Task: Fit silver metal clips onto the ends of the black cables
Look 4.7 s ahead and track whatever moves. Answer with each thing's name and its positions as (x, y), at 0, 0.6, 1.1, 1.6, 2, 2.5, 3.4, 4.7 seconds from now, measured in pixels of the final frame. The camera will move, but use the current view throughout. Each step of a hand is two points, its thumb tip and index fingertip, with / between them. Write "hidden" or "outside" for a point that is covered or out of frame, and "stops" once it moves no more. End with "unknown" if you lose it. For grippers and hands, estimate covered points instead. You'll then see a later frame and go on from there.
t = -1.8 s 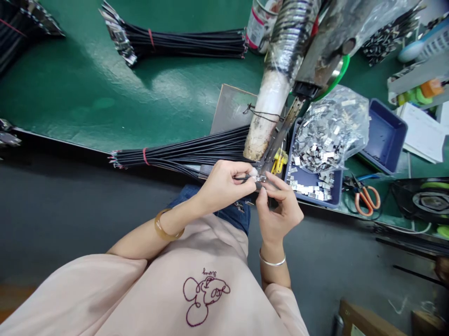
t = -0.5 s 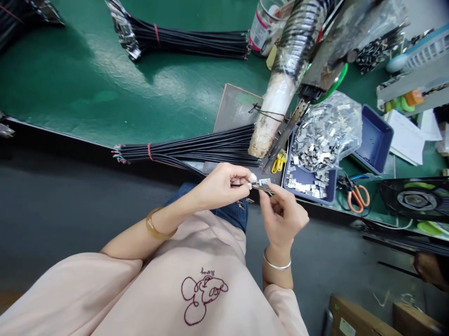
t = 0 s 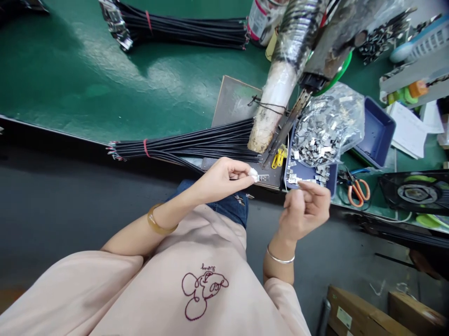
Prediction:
black cable: (182, 161) (189, 164) (193, 162) (191, 163) hidden hidden hidden hidden
silver metal clip: (262, 177) (262, 169) (265, 169) (257, 196) hidden hidden hidden hidden
silver metal clip: hidden hidden hidden hidden (294, 165) (309, 178) (262, 177) (268, 175)
thin solder wire: (297, 186) (266, 176) (266, 177) (317, 173) (299, 131) hidden hidden hidden
left hand: (258, 180)/(250, 189) (259, 174)/(255, 179) (258, 173)/(256, 177) (250, 197)/(248, 204) (249, 165)/(247, 169) (249, 187)/(248, 194) (259, 182)/(254, 186) (259, 179)/(254, 183)
right hand: (292, 188)/(295, 185) (267, 181)/(267, 185) (266, 182)/(266, 185) (326, 199)/(332, 194) (294, 168)/(297, 171) (312, 170)/(317, 178) (262, 181)/(261, 180) (273, 185)/(272, 181)

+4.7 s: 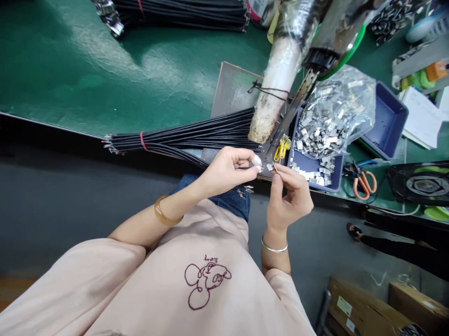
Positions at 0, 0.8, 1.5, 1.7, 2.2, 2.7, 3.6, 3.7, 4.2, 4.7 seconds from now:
silver metal clip: (269, 167) (265, 164) (265, 158) (265, 163) (265, 166) (264, 165) (265, 171) (261, 173) (265, 168) (263, 165)
right hand: (274, 177)/(273, 174) (265, 179)/(266, 178) (265, 174)/(265, 175) (266, 173)/(266, 172) (265, 176)/(267, 177) (265, 174)/(266, 175) (271, 178)/(271, 173) (264, 178)/(262, 171) (279, 172)/(277, 176) (265, 176)/(266, 175)

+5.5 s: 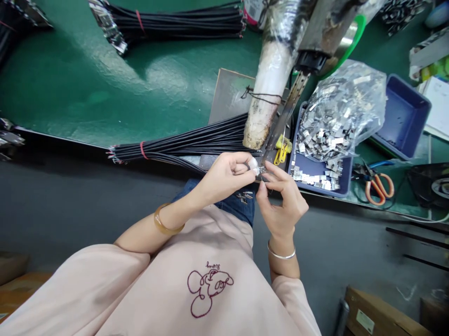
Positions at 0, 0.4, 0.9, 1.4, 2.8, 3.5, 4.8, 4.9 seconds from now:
silver metal clip: (260, 170) (256, 173) (259, 174) (262, 176) (246, 197) (259, 182) hidden hidden
thin solder wire: (262, 178) (289, 175) (295, 192) (278, 178) (299, 183) (266, 183) (325, 172) (318, 150)
left hand: (259, 173)/(251, 179) (255, 179)/(255, 179) (246, 182)/(246, 183) (254, 180)/(255, 186) (232, 197)/(243, 196) (251, 187)/(250, 190) (237, 170)/(237, 170) (236, 177)/(234, 180)
right hand: (262, 184)/(262, 189) (288, 179)/(291, 180) (299, 195)/(304, 197) (278, 184)/(280, 185) (302, 185)/(304, 188) (267, 187)/(270, 189) (309, 185)/(310, 182) (311, 173)/(313, 173)

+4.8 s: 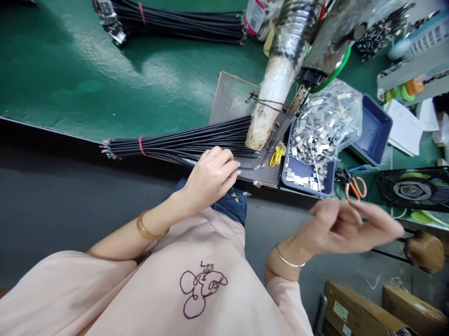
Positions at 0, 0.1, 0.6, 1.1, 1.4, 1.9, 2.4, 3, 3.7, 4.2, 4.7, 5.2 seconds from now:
silver metal clip: hidden hidden hidden (298, 178) (260, 172) (258, 173) (256, 174) (257, 172) (274, 171) (257, 170) (261, 168) (261, 170)
thin solder wire: (316, 173) (310, 154) hidden hidden hidden hidden hidden hidden hidden (260, 177) (259, 177) (262, 175)
left hand: (238, 170)/(237, 170) (236, 176)/(233, 179) (237, 154)/(239, 154) (245, 168)/(248, 170) (251, 175)/(250, 181) (252, 178)/(252, 182) (252, 177)/(248, 184) (250, 178)/(253, 179) (251, 177)/(248, 180) (255, 172)/(251, 180) stops
right hand: (303, 184)/(303, 182) (304, 174)/(305, 174) (306, 158)/(304, 160) (300, 175)/(303, 183) (262, 179)/(259, 178) (258, 179)/(256, 179) (258, 178)/(255, 176) (259, 180)/(256, 178) (276, 184)/(276, 180) (261, 182)/(262, 182) (257, 184)/(257, 190) (261, 181)/(262, 181)

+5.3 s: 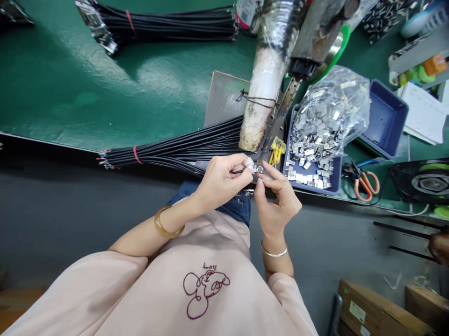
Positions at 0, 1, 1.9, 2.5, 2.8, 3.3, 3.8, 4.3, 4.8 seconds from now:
silver metal clip: (257, 170) (261, 163) (258, 170) (258, 171) (255, 180) (259, 174) (258, 169) (258, 173) (256, 179)
thin solder wire: (259, 176) (259, 173) (260, 175) (271, 181) (279, 184) (267, 185) (259, 174) hidden hidden
left hand: (248, 171)/(246, 179) (251, 169)/(249, 176) (250, 175)/(245, 183) (252, 177)/(239, 186) (251, 181)/(244, 189) (252, 177)/(248, 184) (251, 174)/(249, 182) (250, 174)/(246, 183) (243, 184)/(245, 189)
right hand: (258, 183)/(259, 182) (259, 181)/(258, 181) (260, 180)/(259, 179) (262, 182)/(262, 182) (299, 197)/(294, 198) (283, 191)/(280, 191) (260, 178)/(259, 179) (259, 182)/(259, 185) (262, 181)/(262, 182)

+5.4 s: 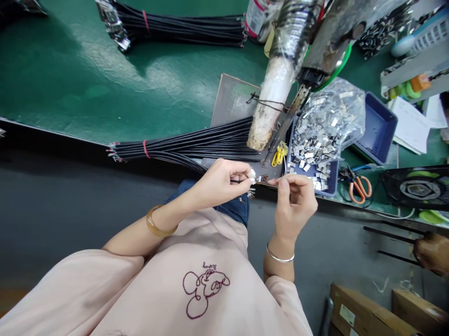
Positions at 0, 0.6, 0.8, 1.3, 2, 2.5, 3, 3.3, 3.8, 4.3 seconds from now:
silver metal clip: (263, 178) (257, 181) (261, 181) (258, 176) (261, 175) (263, 166) (263, 169) (264, 179) hidden hidden
thin solder wire: hidden hidden hidden (259, 182) (300, 192) (266, 171) (264, 178) hidden hidden hidden
left hand: (250, 182)/(247, 188) (253, 182)/(243, 192) (251, 184)/(249, 191) (250, 181)/(248, 186) (255, 177)/(249, 185) (258, 169)/(254, 175) (257, 171)/(253, 178) (254, 182)/(251, 190) (244, 157)/(243, 161) (248, 184)/(252, 186)
right hand: (276, 181)/(275, 182) (260, 183)/(257, 183) (269, 182)/(266, 183) (263, 184)/(264, 181) (303, 195)/(313, 189) (265, 177)/(267, 179) (264, 184)/(265, 188) (301, 191)/(300, 192) (309, 167)/(311, 172) (315, 169)/(315, 175)

